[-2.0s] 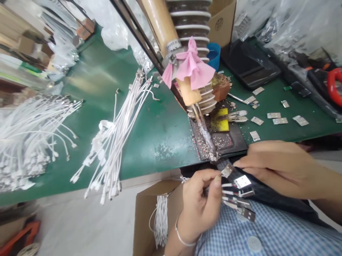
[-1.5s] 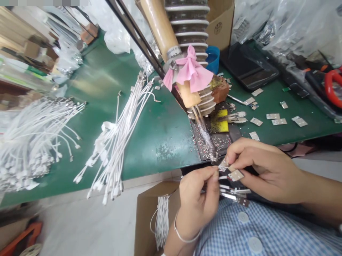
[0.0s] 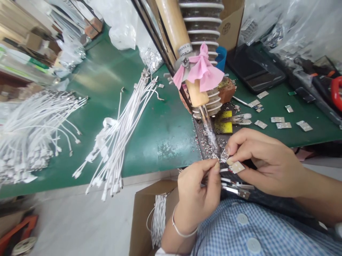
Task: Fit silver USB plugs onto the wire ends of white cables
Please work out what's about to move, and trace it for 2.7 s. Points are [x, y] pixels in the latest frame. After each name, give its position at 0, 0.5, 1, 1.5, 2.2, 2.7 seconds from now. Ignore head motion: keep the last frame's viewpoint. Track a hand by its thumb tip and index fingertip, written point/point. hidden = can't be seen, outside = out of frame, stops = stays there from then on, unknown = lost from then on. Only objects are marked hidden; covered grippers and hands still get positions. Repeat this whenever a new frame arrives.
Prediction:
bunch of white cables with silver USB plugs: [226, 178] [226, 179] [227, 183] [225, 177] [226, 183] [229, 186]
left hand: [215, 169]/[219, 165] [215, 171]/[218, 169] [217, 175]/[220, 172] [213, 170]/[217, 168] [214, 175]/[219, 175] [217, 177]/[222, 177]
right hand: [234, 161]/[236, 169] [233, 162]/[234, 170] [237, 168]/[236, 174] [232, 161]/[233, 167] [237, 168]/[238, 175] [245, 172]/[247, 180]

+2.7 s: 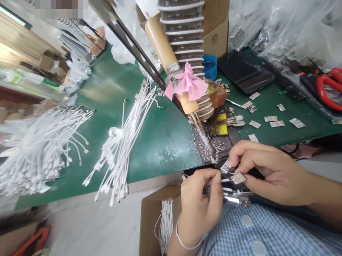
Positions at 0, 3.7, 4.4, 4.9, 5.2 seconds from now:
pair of white cables with silver USB plugs: hidden [52, 119] [51, 141] [57, 160] [38, 169]
left hand: [216, 178]/[219, 177] [45, 125]/[49, 126] [45, 149]/[38, 156] [9, 167]/outside [31, 178]/[44, 177]

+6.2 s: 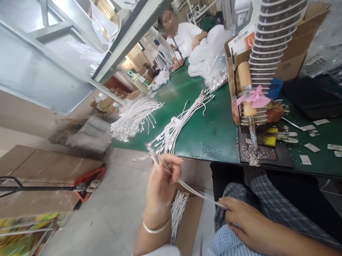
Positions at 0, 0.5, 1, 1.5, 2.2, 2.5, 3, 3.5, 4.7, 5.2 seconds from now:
pair of white cables with silver USB plugs: [183, 183] [267, 196] [259, 186] [255, 183] [255, 183] [257, 181] [257, 181] [251, 176] [244, 180] [247, 180]
left hand: [165, 163]/[181, 165] [264, 197]/[279, 214] [257, 188]/[267, 196] [259, 186]/[262, 191] [263, 189]/[261, 192] [260, 188]/[260, 192] [261, 192]/[257, 196] [253, 180]/[253, 186] [247, 178]/[243, 185] unknown

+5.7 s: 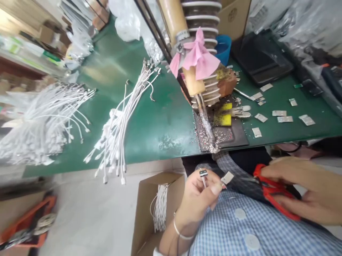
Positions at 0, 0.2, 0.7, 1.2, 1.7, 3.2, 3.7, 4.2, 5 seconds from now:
pair of white cables with silver USB plugs: [214, 181] [216, 181] [217, 182] [200, 184] [198, 183] [195, 188] [191, 185] [192, 188] [195, 189]
red-handled scissors: [282, 159] [255, 189] [253, 191] [232, 198] [228, 204] [230, 200] [225, 205] [229, 200] [230, 199]
left hand: [218, 184]/[220, 189] [220, 189]/[221, 192] [220, 189]/[221, 192] [205, 189]/[210, 192] [205, 188]/[210, 189] [203, 196]/[205, 199] [199, 190]/[203, 191] [199, 193]/[203, 197] [201, 197]/[204, 200]

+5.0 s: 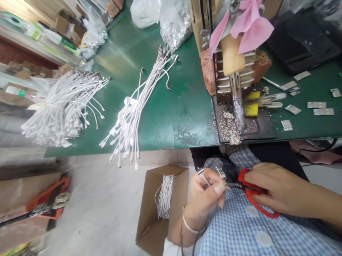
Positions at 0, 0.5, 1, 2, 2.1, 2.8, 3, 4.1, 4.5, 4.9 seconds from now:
pair of white cables with silver USB plugs: [212, 177] [207, 172] [206, 173] [209, 176] [210, 177] [203, 174] [203, 173] [217, 182] stops
red-handled scissors: [250, 190] [244, 192] [246, 190] [247, 191] [253, 201] [241, 197] [243, 198] [250, 193] [248, 193] [253, 203]
left hand: [219, 185]/[221, 189] [218, 179]/[221, 181] [214, 177]/[216, 184] [217, 182]/[219, 181] [218, 183]/[219, 181] [214, 179]/[223, 180] [215, 177]/[222, 178] [223, 190]/[227, 187] [217, 188]/[224, 185] [219, 188]/[223, 187]
right hand: [244, 187]/[254, 195] [234, 193]/[244, 196] [241, 189]/[240, 188] [240, 191]/[248, 196] [240, 199]/[254, 203] [226, 196]/[237, 196] [228, 199]/[235, 196] [243, 199]/[243, 191] [241, 191]/[243, 192] [242, 204]/[254, 204]

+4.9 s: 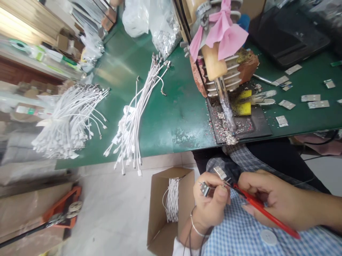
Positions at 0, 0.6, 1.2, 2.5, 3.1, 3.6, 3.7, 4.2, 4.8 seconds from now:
pair of white cables with silver USB plugs: [213, 183] [229, 205] [246, 212] [241, 200] [242, 201] [229, 192] [228, 193] [228, 199] [233, 213]
red-handled scissors: [254, 203] [265, 215] [275, 225] [274, 202] [270, 206] [287, 206] [288, 202] [270, 199] [268, 198]
left hand: [218, 190]/[222, 188] [239, 213]/[242, 210] [257, 228]/[256, 221] [254, 207]/[251, 210] [253, 209]/[258, 218] [238, 200]/[247, 201] [238, 199]/[247, 203] [239, 198]/[242, 200] [232, 198]/[240, 186]
right hand: [244, 204]/[255, 204] [262, 207]/[265, 213] [267, 217]/[272, 222] [270, 196]/[268, 199] [260, 203]/[258, 201] [275, 202]/[280, 203] [276, 197]/[279, 200] [266, 193]/[271, 200] [266, 190]/[268, 198]

